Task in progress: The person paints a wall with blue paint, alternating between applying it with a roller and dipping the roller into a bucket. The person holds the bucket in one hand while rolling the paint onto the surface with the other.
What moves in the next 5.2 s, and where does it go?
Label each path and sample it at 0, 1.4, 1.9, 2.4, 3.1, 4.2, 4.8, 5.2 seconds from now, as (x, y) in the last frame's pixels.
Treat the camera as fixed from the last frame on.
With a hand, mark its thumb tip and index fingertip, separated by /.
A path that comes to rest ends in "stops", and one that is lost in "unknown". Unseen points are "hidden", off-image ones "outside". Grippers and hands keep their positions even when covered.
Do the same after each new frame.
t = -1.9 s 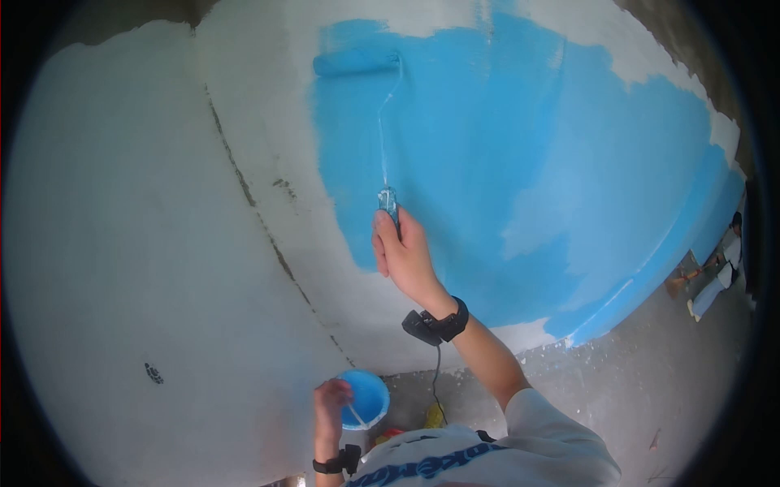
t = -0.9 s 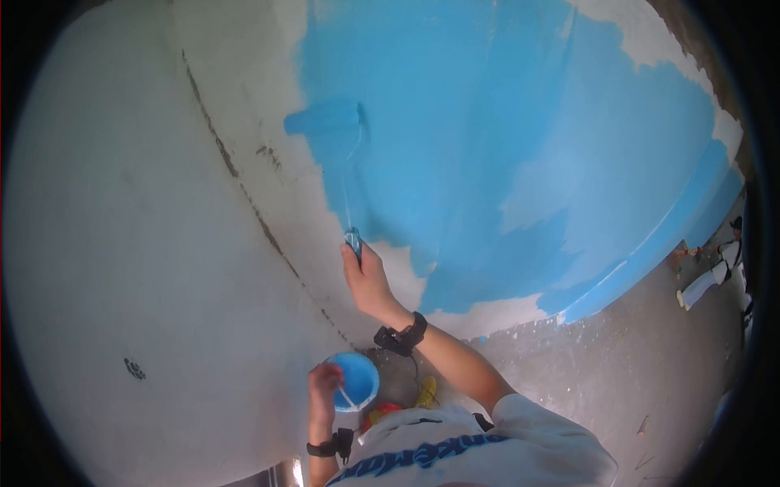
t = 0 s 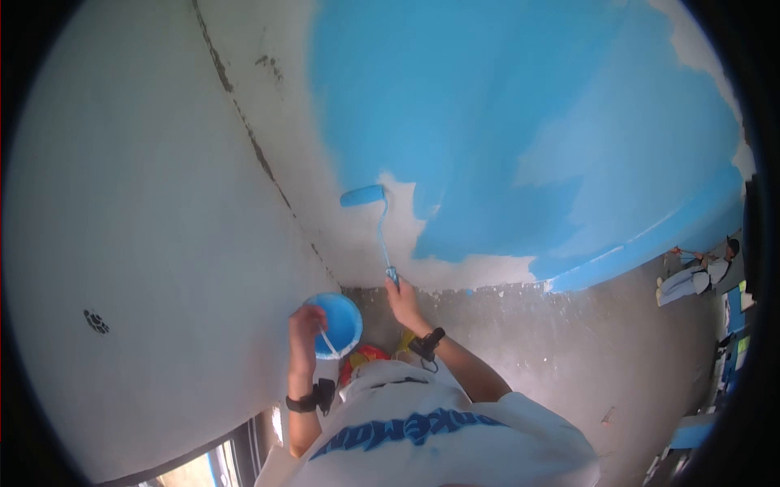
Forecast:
blue paint roller: (380, 229) (392, 335) (403, 323) (403, 319) (411, 310) (415, 298) (417, 231) (467, 232)
small blue paint bucket: (331, 325) (385, 338) (402, 320) (401, 316) (386, 298) (378, 293) (361, 295) (372, 307)
left hand: (300, 308)/(322, 316) (358, 318)/(376, 327) (381, 302)/(400, 314) (381, 295)/(399, 307) (354, 275)/(378, 288) (336, 257)/(361, 268) (316, 266)/(342, 272) (328, 271)/(352, 281)
right hand: (389, 278)/(390, 285) (411, 346)/(423, 347) (422, 331)/(435, 335) (429, 335)/(446, 337) (458, 343)/(465, 340) (464, 327)/(471, 323) (453, 261)/(463, 258) (496, 270)/(504, 271)

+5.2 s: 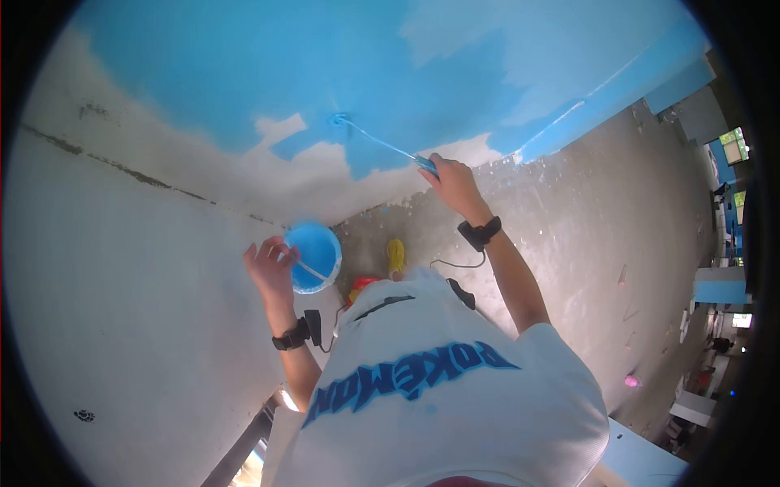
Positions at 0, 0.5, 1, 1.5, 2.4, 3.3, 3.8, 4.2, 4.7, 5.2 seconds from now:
blue paint roller: (378, 141) (380, 140) (277, 172) (274, 168) (367, 115) (402, 152) (338, 145) (275, 136) (360, 138) (349, 120)
small blue paint bucket: (310, 257) (302, 251) (297, 271) (296, 257) (306, 252) (301, 255) (297, 257) stops
left hand: (254, 244)/(280, 241) (251, 257)/(278, 253) (252, 267)/(279, 263) (253, 257)/(282, 253) (261, 239)/(288, 241) (258, 245)/(284, 248) (254, 253)/(283, 256) stops
right hand: (425, 170)/(436, 168) (423, 171)/(434, 171) (323, 188)/(334, 181) (320, 184)/(332, 177) (402, 172)/(407, 180) (432, 191)/(440, 193) (377, 185)/(388, 187) (330, 175)/(344, 177) (393, 180)/(402, 183) (395, 172)/(402, 177)

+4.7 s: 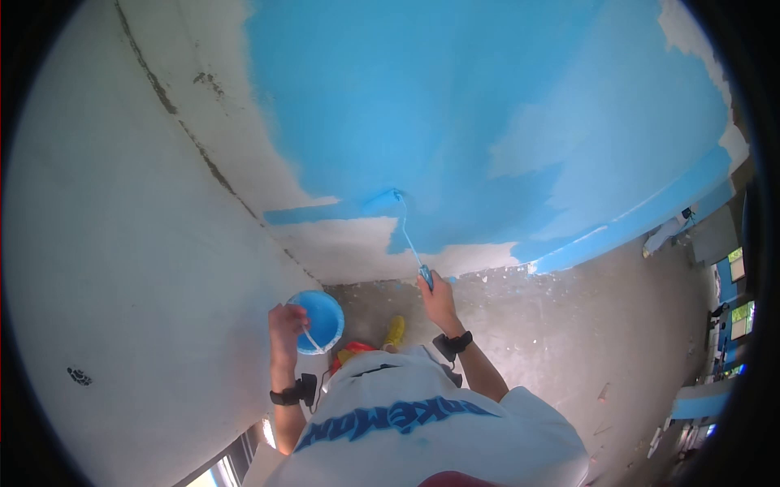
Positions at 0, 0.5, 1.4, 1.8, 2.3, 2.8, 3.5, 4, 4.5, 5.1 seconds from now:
blue paint roller: (405, 231) (404, 219) (418, 237) (366, 192) (325, 161) (346, 215) (294, 155) (340, 221) (284, 140) (291, 178)
left hand: (280, 305)/(302, 314) (283, 302)/(304, 312) (290, 300)/(309, 310) (288, 303)/(309, 310) (288, 309)/(308, 316) (294, 312)/(313, 319) (294, 317)/(306, 319) (289, 315)/(307, 321) stops
right hand: (421, 277)/(427, 281) (427, 277)/(431, 282) (432, 284)/(433, 292) (396, 258)/(402, 264) (336, 222)/(339, 225) (352, 260)/(354, 259) (303, 217)/(311, 218) (350, 263)/(354, 264) (297, 203)/(302, 210) (306, 227)/(309, 229)

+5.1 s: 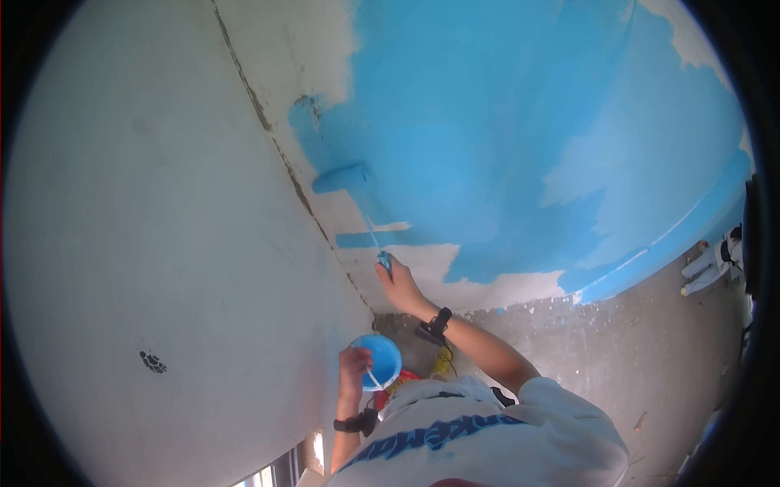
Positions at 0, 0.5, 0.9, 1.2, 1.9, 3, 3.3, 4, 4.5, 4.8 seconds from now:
blue paint roller: (366, 213) (383, 238) (332, 155) (350, 188) (381, 230) (404, 263) (423, 261) (399, 256) (420, 267) (466, 284)
right hand: (381, 266)/(383, 267) (394, 288)/(397, 291) (348, 227)/(353, 235) (360, 248)/(364, 251) (388, 281)/(390, 287) (417, 301)/(421, 303) (449, 302)/(456, 304) (438, 290)/(451, 284) (456, 304)/(469, 299) (485, 326)/(497, 325)

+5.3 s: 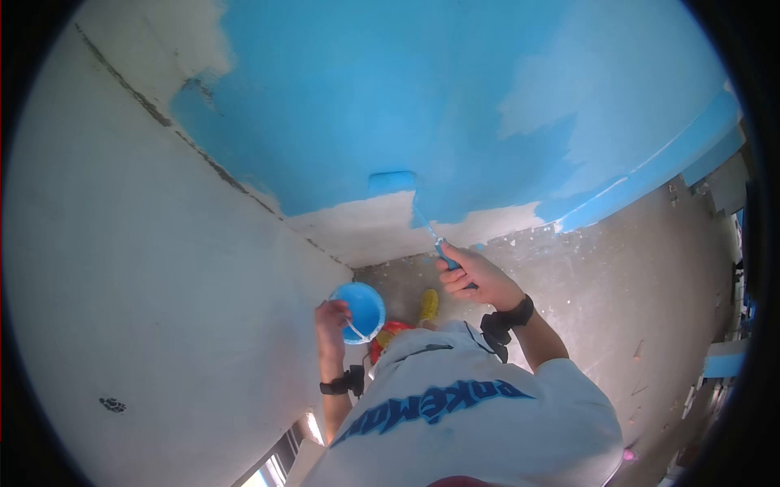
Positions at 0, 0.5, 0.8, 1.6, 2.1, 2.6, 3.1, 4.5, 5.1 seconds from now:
blue paint roller: (420, 215) (383, 202) (394, 188) (353, 202) (287, 167) (345, 200) (368, 122) (312, 67) outside
right hand: (449, 241)/(451, 268) (418, 213)/(420, 227) (439, 210)/(441, 226) (379, 229)/(383, 253) (323, 216)/(335, 222) (371, 239)/(377, 241) (390, 200)/(390, 217) (323, 146)/(328, 161) (271, 74)/(282, 99)

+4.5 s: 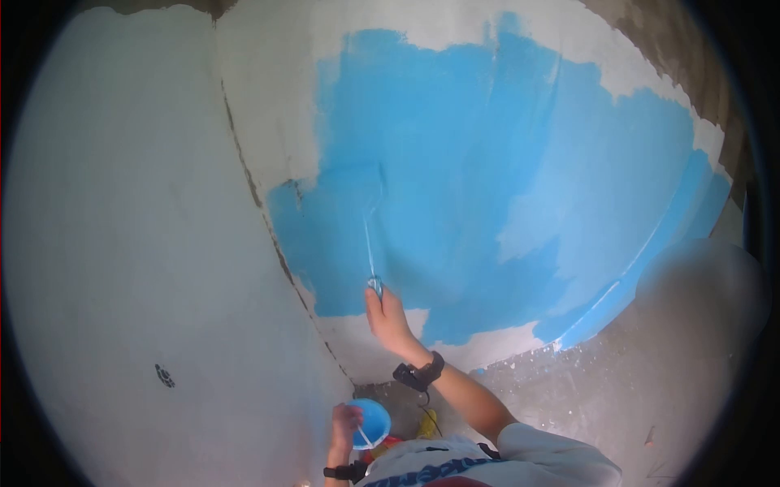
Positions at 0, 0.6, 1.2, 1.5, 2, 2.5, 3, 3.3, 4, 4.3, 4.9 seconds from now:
blue paint roller: (367, 222) (346, 156) (350, 244) (336, 261) (299, 170) (324, 211) (359, 263) (378, 189) (370, 239) (383, 258) (426, 368)
small blue paint bucket: (364, 424) (362, 418) (361, 424) (360, 424) (360, 422) (359, 426) (362, 427) (365, 427) (360, 425) (367, 418) (386, 370)
left hand: (343, 405)/(360, 413) (337, 403)/(354, 408) (335, 407)/(354, 413) (335, 408)/(355, 414) (333, 407)/(352, 411) (334, 407)/(353, 413) (335, 411)/(354, 416) (332, 410)/(354, 415) (332, 408)/(351, 413) (334, 397)/(353, 403) (364, 355)/(381, 362)
right hand: (369, 286)/(369, 297) (347, 232)/(350, 251) (354, 312)/(354, 329) (348, 328)/(350, 339) (302, 244)/(307, 261) (334, 281)/(337, 295) (378, 330)/(381, 345) (384, 268)/(384, 283) (375, 302)/(376, 306) (406, 319)/(408, 325) (465, 397)/(478, 403)

